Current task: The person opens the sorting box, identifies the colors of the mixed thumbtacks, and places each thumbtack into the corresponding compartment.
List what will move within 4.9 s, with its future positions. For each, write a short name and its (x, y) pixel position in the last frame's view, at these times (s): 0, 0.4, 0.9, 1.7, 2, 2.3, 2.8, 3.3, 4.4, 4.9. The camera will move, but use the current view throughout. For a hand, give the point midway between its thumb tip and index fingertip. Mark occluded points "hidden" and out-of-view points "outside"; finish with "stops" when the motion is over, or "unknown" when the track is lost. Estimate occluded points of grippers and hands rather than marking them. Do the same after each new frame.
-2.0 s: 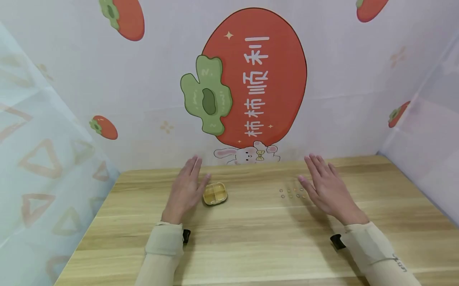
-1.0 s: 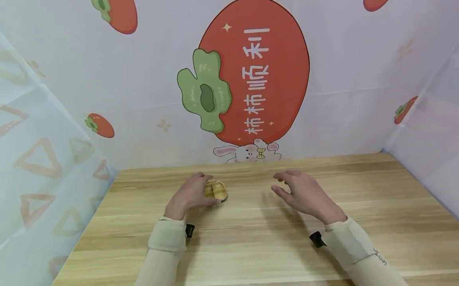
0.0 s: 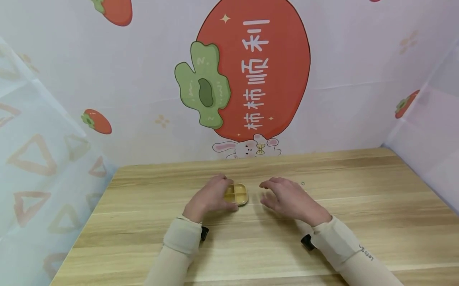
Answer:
yellow four-compartment sorting box with clear lid: (236, 195) (245, 202) (253, 206) (253, 206) (252, 206) (253, 206) (254, 207) stops
left hand: (232, 196) (242, 203) (248, 208) (245, 210) stops
right hand: (258, 196) (254, 205) (254, 212) (253, 211) (254, 211) (255, 212) (256, 210) (258, 208) (264, 194) (265, 192)

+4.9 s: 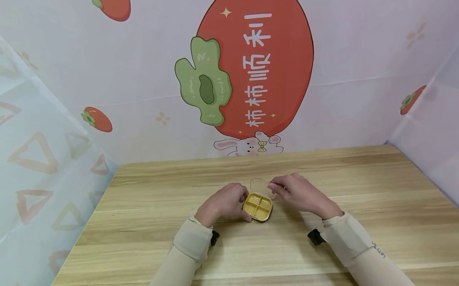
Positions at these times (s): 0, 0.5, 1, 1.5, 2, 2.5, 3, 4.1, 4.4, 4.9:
yellow four-compartment sorting box with clear lid: (257, 207) (258, 207) (257, 207) (256, 203) (249, 194) stops
left hand: (246, 210) (246, 211) (253, 208) (252, 205) (244, 196) (241, 193) stops
right hand: (267, 191) (267, 191) (267, 190) (278, 183) (289, 179) (300, 181) (303, 181) (306, 190) stops

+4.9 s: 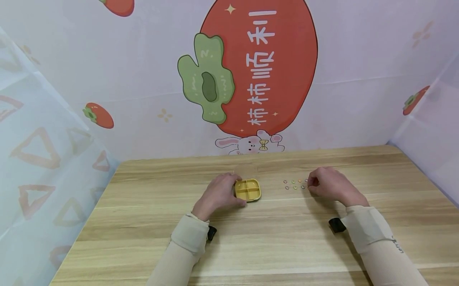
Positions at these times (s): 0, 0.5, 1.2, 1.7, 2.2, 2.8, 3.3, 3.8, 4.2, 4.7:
orange thumbtack: hidden hidden hidden hidden hidden (299, 185) (288, 183) (278, 183) (266, 185) (258, 187)
right hand: (310, 189) (309, 189) (308, 189) (308, 188) (305, 188) (298, 187) (287, 186) (277, 185) (266, 187) (256, 190)

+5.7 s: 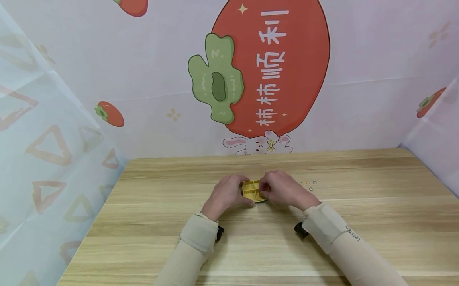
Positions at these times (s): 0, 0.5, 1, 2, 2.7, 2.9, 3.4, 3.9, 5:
right hand: (258, 195) (258, 196) (258, 196) (273, 191) (287, 190) (290, 190) (300, 187) (308, 186) (309, 191)

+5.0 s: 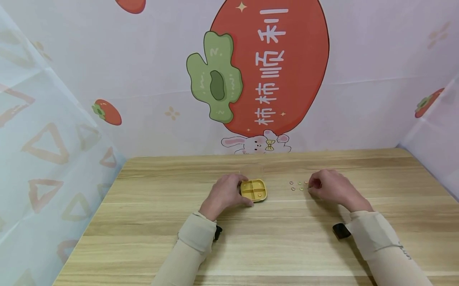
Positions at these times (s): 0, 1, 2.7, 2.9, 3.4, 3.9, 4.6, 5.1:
blue thumbtack: hidden hidden hidden (308, 188) (304, 187) (297, 183) (278, 183) (267, 182)
right hand: (308, 191) (307, 191) (308, 189) (306, 189) (304, 188) (296, 185) (278, 184) (267, 184)

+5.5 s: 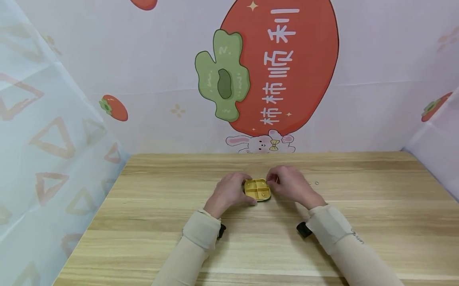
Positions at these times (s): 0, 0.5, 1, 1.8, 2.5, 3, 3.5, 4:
right hand: (265, 184) (262, 184) (261, 183) (261, 183) (268, 183) (279, 183) (285, 182) (291, 180)

